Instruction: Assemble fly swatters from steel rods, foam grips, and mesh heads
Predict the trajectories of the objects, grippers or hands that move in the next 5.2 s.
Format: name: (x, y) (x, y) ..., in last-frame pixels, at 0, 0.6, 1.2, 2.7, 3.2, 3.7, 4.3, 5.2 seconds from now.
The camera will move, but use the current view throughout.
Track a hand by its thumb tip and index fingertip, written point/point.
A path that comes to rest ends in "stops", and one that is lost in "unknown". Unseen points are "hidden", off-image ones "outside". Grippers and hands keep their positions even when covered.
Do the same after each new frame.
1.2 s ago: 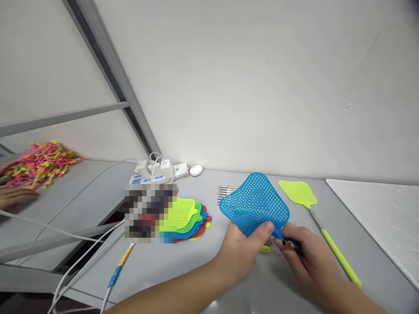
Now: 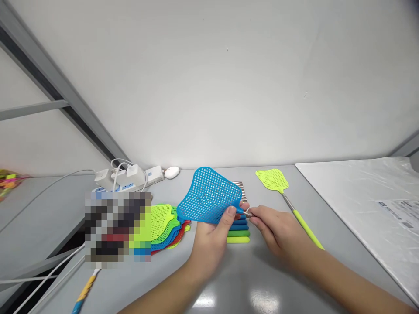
blue fly swatter: (237, 209) (240, 213) (238, 209) (207, 192) (208, 214) (191, 217) (184, 200) (165, 217)
left hand: (234, 207)/(240, 203) (236, 208)/(248, 205) (235, 208)/(243, 205) (206, 189)/(212, 190) (245, 218)/(246, 226) (224, 210)/(213, 233) (179, 187)/(177, 211) (196, 199)/(195, 227)
right hand: (254, 220)/(246, 222) (253, 219)/(252, 241) (250, 221)/(244, 226) (254, 220)/(267, 234) (250, 227)/(249, 228) (255, 225)/(259, 230) (269, 206)/(276, 210) (260, 215)/(272, 220)

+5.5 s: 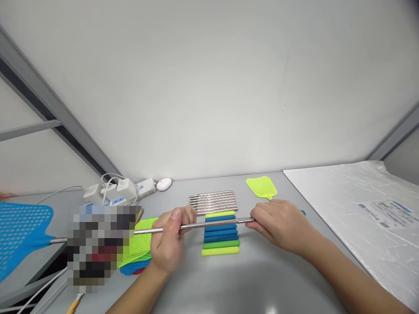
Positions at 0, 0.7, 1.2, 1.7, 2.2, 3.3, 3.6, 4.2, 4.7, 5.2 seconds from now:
blue fly swatter: (151, 231) (139, 241) (138, 214) (140, 219) (143, 233) (158, 222) (153, 231) (155, 231) (150, 226) (169, 239)
left hand: (178, 210)/(180, 239) (197, 222)/(184, 254) (163, 201)/(155, 233) (187, 199)/(181, 229) (193, 213)/(194, 242) (188, 203)/(184, 230) (198, 212)/(193, 238) (198, 210)/(194, 238) (186, 206)/(183, 233) (207, 218)/(199, 249)
right hand: (248, 222)/(262, 225) (268, 236)/(281, 240) (299, 226)/(309, 227) (274, 209)/(286, 211) (271, 221)/(283, 224) (262, 212)/(272, 212) (262, 213)/(271, 213) (261, 216)/(279, 218) (265, 207)/(273, 204) (245, 229)/(249, 229)

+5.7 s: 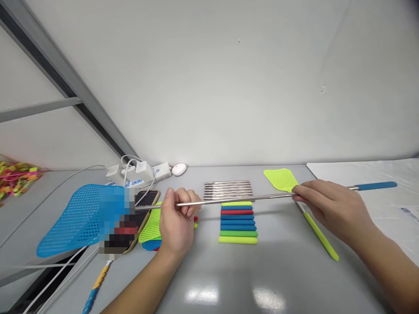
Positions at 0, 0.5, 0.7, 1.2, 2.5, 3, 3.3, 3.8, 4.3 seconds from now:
blue fly swatter: (209, 202) (251, 209) (257, 221) (253, 217) (217, 210) (209, 204) (216, 213) (238, 192) (249, 201)
left hand: (171, 187)/(182, 214) (179, 192)/(201, 207) (205, 201)/(230, 222) (193, 207)/(213, 210) (174, 195)/(191, 206) (161, 190)/(181, 194) (175, 196)/(198, 201) (169, 190)/(188, 185) (199, 192)/(202, 190)
right hand: (299, 194)/(295, 194) (286, 207)/(285, 203) (272, 220)/(274, 217) (276, 216)/(276, 214) (270, 224)/(273, 221) (284, 218)/(284, 211) (274, 229)/(277, 220) (296, 202)/(295, 198) (302, 200)/(309, 197)

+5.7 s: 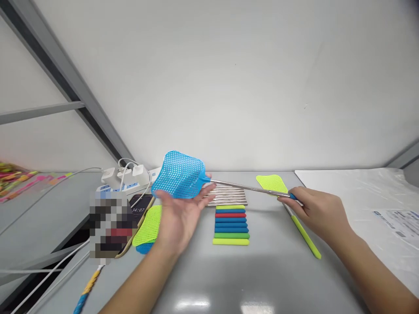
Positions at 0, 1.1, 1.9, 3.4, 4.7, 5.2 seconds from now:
blue fly swatter: (232, 185) (213, 193) (236, 209) (282, 201) (279, 206) (273, 190)
left hand: (154, 182)/(193, 173) (186, 177)/(194, 179) (223, 196)/(234, 201) (238, 202)/(231, 190) (257, 234)/(263, 232) (171, 216)/(175, 216)
right hand: (283, 199)/(296, 205) (264, 221)/(266, 222) (257, 227)/(264, 238) (295, 221)/(291, 220) (275, 212)/(280, 205) (227, 201)/(229, 204)

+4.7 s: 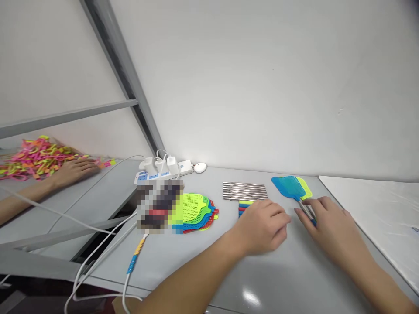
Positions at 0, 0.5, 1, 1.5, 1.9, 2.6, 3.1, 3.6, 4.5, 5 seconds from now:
blue fly swatter: (302, 205) (304, 187) stops
steel telescopic rod: (244, 183) (244, 183) (242, 183) (246, 172) (306, 168) (316, 197) (325, 197) (302, 218) (312, 204) (316, 204)
lime foam grip: (257, 233) (257, 233) (257, 233) (256, 237) (283, 248) (286, 243) (286, 242) (280, 247) (293, 223) hidden
left hand: (284, 225)/(290, 225) (204, 200)/(207, 201) (243, 241)/(244, 239) (252, 240)/(253, 237) (315, 209)/(306, 226) (304, 244)/(302, 255) (302, 238)/(295, 251) (300, 234)/(305, 233) (288, 216)/(290, 199) (330, 197)/(327, 216)
right hand: (298, 210)/(303, 204) (251, 195)/(252, 198) (241, 182)/(241, 184) (248, 172)/(248, 173) (301, 172)/(304, 173) (316, 182)/(319, 200) (316, 191)/(321, 212) (293, 218)/(287, 229) (301, 201)/(295, 212) unknown

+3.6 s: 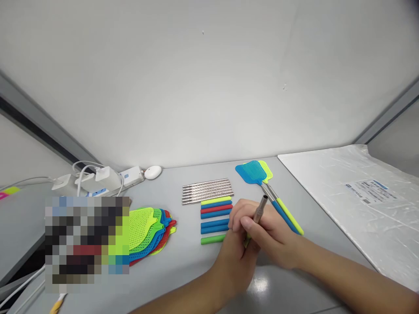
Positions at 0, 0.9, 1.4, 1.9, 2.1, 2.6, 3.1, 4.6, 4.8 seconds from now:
steel telescopic rod: (255, 221) (268, 195) (268, 196) (264, 198) (274, 200) (255, 195) (241, 223) hidden (264, 183)
lime foam grip: (246, 246) (255, 216) hidden hidden hidden (259, 202) (253, 225) hidden (265, 205)
lime mesh swatter head: (134, 229) (134, 229) (134, 229) (134, 229) (134, 229) (134, 229) (134, 229) (220, 204) (226, 210)
left hand: (260, 231)/(266, 227) (243, 218)/(243, 198) (280, 186)/(281, 207) (274, 188)/(281, 206) (280, 190)/(289, 202) (255, 183)/(265, 189) (216, 222)/(225, 223) (204, 226)/(208, 235) (212, 232)/(220, 247)
right hand: (245, 223)/(240, 239) (257, 194)/(253, 207) unknown

